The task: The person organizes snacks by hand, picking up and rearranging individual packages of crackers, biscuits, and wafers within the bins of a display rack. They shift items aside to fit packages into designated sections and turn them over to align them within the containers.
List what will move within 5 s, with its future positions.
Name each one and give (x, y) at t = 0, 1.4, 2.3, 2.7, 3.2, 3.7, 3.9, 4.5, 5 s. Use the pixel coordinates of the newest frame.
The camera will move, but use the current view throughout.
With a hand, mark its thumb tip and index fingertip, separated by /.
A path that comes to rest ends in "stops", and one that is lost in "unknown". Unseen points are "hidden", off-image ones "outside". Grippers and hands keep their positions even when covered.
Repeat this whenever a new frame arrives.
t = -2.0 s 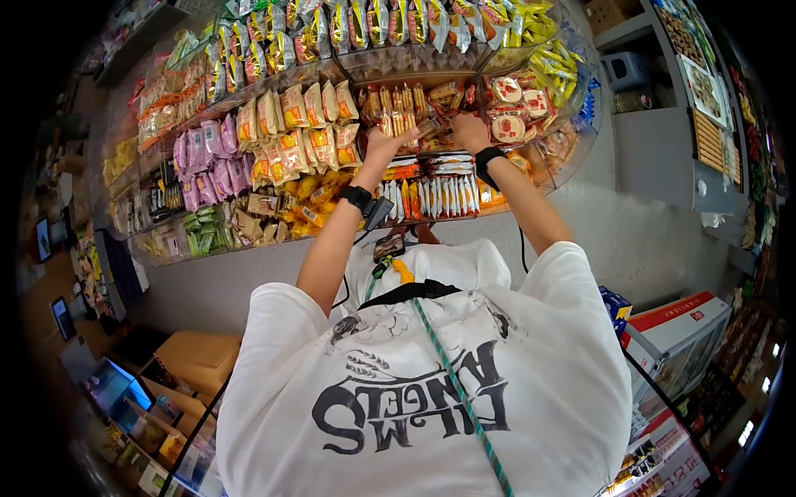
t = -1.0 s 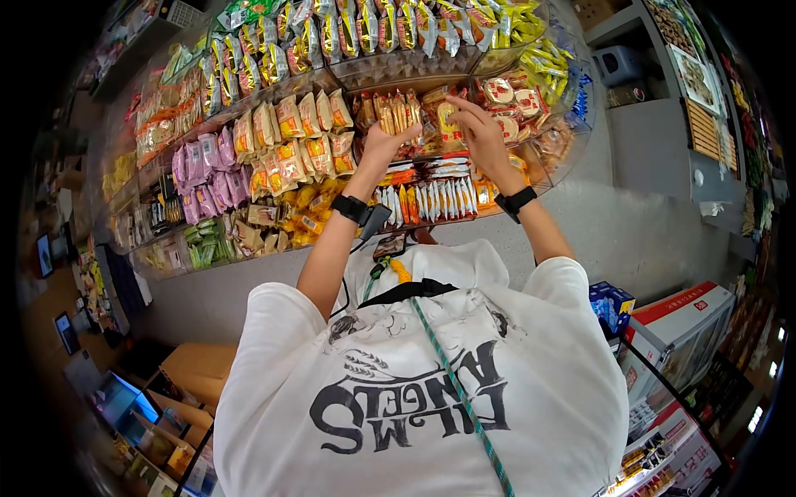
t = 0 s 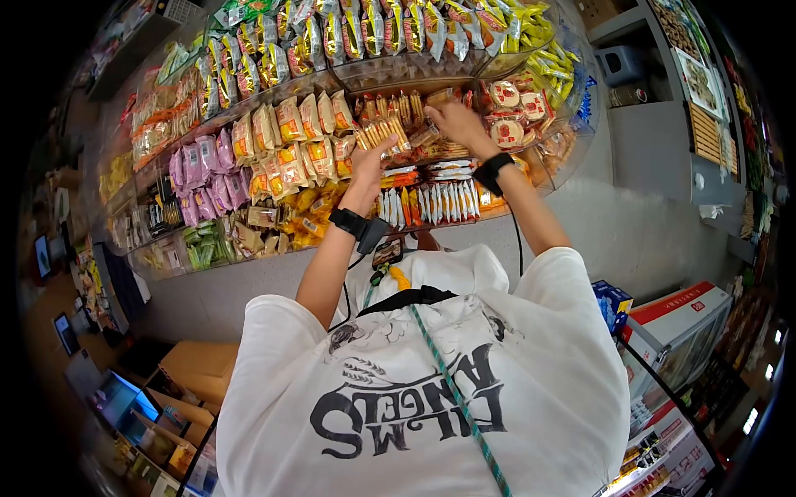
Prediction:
red and yellow cracker packet: hidden hidden (418, 104) (418, 104) (421, 105) (409, 105) (406, 102) (396, 106) (415, 107)
left hand: (398, 133)/(388, 139) (381, 135)/(363, 136) (396, 141)/(371, 157) (391, 147)/(366, 137) (412, 141)/(415, 127) (397, 143)/(397, 131) (396, 122)/(401, 103) (365, 114)/(371, 105) (373, 149)/(377, 146)
right hand: (425, 106)/(443, 121) (406, 140)/(426, 119) (402, 126)/(416, 143) (402, 133)/(415, 125) (419, 94)/(440, 98) (407, 99)/(418, 94) (418, 101)/(429, 98) (399, 109)/(415, 96) (423, 124)/(434, 112)

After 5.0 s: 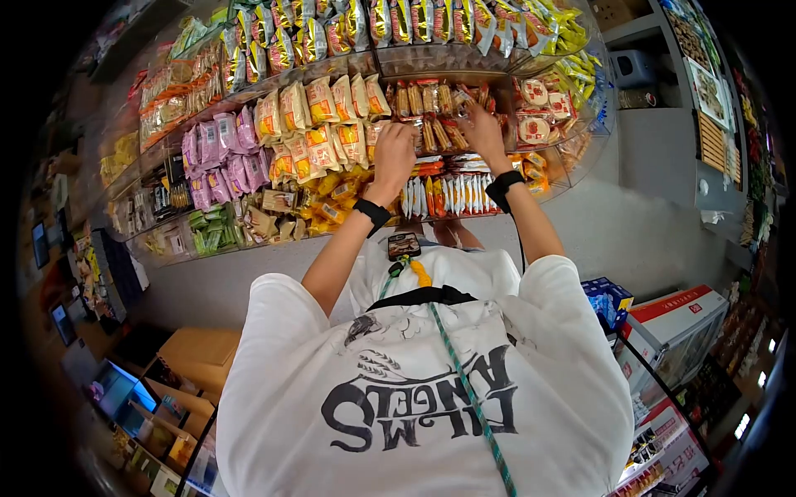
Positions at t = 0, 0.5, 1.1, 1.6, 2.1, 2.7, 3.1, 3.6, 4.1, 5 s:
red and yellow cracker packet: hidden hidden (465, 116) (479, 125) (456, 128) (467, 119) (457, 127) hidden hidden hidden
left hand: (410, 136)/(414, 133) (436, 143)/(456, 118) (442, 141)/(447, 132) (443, 140)/(446, 135) (440, 138)/(451, 130) (452, 114)/(449, 105) (446, 141)/(448, 136) (461, 134)/(467, 124) (464, 139)/(464, 132) (459, 95)/(450, 77)
right hand: (458, 115)/(468, 104) (451, 134)/(453, 132) (477, 127)/(472, 119) (488, 122)/(488, 127) (459, 127)/(468, 132) (470, 116)/(470, 111) (462, 135)/(473, 137) (470, 107)/(478, 110) (457, 98)/(476, 90) (468, 101)/(477, 94)

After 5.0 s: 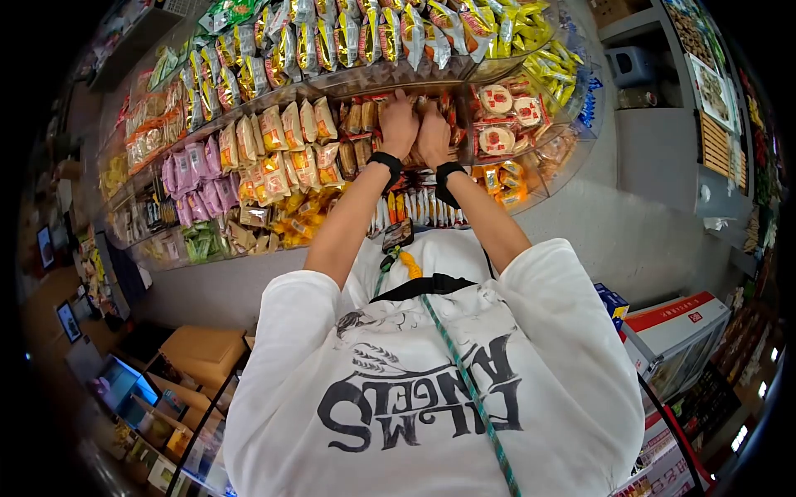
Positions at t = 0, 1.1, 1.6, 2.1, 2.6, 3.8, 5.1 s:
left hand: (411, 109)/(400, 91) (418, 121)/(424, 113) (411, 131)/(410, 119) (406, 132)/(411, 118) (402, 134)/(408, 121) (410, 164)/(418, 156) (419, 145)/(416, 121)
right hand: (421, 114)/(430, 106) (435, 112)/(435, 105) (433, 111)/(442, 113) (421, 106)/(438, 108) (426, 115)/(433, 110) (448, 152)/(451, 148) (423, 135)/(430, 145)

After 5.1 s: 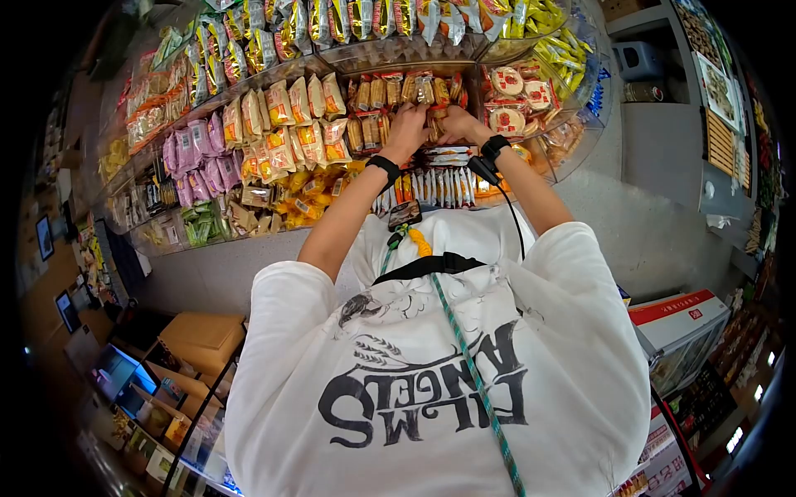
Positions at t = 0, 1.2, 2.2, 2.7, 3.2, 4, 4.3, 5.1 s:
left hand: (429, 123)/(426, 99) (389, 106)/(395, 98) (497, 109)/(498, 99) (521, 110)/(523, 97) (542, 104)/(534, 101) (558, 102)/(553, 100) (584, 83)/(579, 81) outside/(514, 2)
right hand: (433, 114)/(439, 124) (453, 121)/(458, 125) (505, 76)/(523, 88) (556, 89)/(560, 86) (548, 95)/(551, 86) (599, 60)/(595, 55) (604, 16)/(598, 8) outside

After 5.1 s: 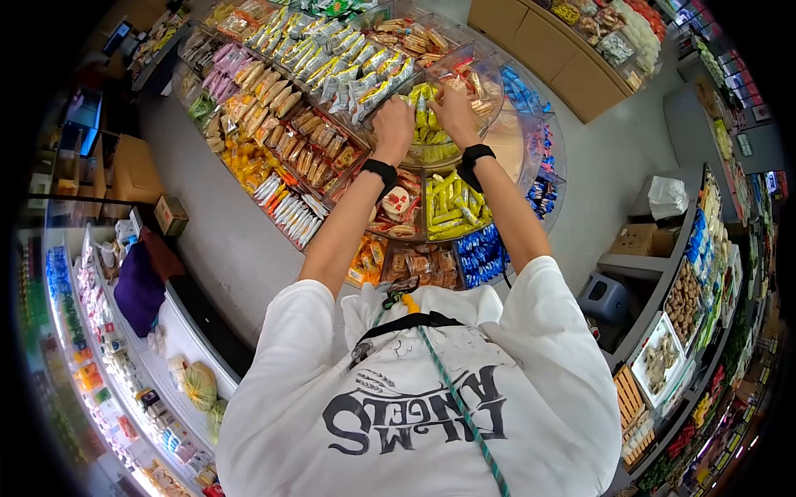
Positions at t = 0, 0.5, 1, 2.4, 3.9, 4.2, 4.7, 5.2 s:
left hand: (410, 101)/(398, 106) (422, 96)/(406, 109) (428, 96)/(418, 113) (407, 133)/(407, 127) (377, 105)/(384, 98) (416, 134)/(419, 130) (425, 126)/(403, 130) (411, 115)/(399, 109)
right hand: (428, 99)/(441, 96) (449, 108)/(450, 108) (443, 103)/(446, 103) (448, 140)/(442, 132) (436, 115)/(443, 107) (442, 108)/(443, 90) (445, 119)/(452, 109) (436, 109)/(443, 99)

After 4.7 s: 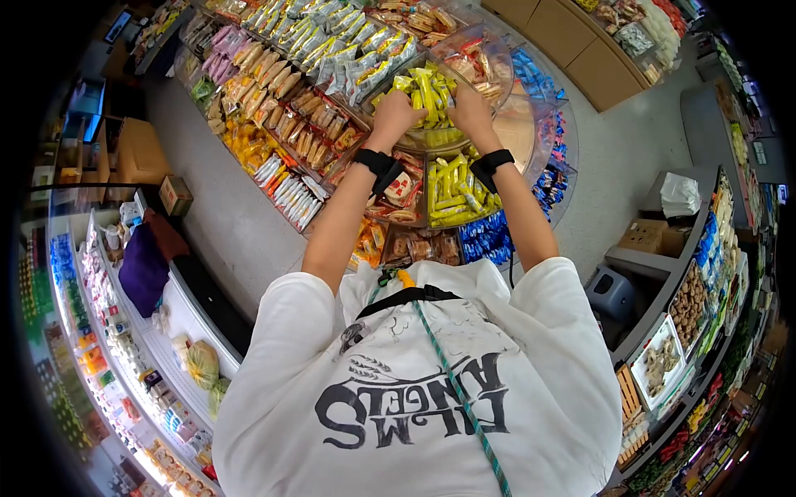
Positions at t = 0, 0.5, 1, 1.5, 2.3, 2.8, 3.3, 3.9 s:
left hand: (427, 108)/(403, 112) (413, 97)/(400, 90) (422, 95)/(410, 105) (426, 165)/(425, 164) (452, 214)/(456, 198) (463, 212)/(460, 195) (465, 180)/(444, 184) (432, 183)/(434, 174)
right hand: (449, 101)/(457, 91) (439, 91)/(447, 81) (445, 94)/(446, 82) (487, 162)/(485, 158) (484, 174)/(490, 178) (493, 166)/(498, 168) (466, 180)/(474, 180) (452, 153)/(459, 157)

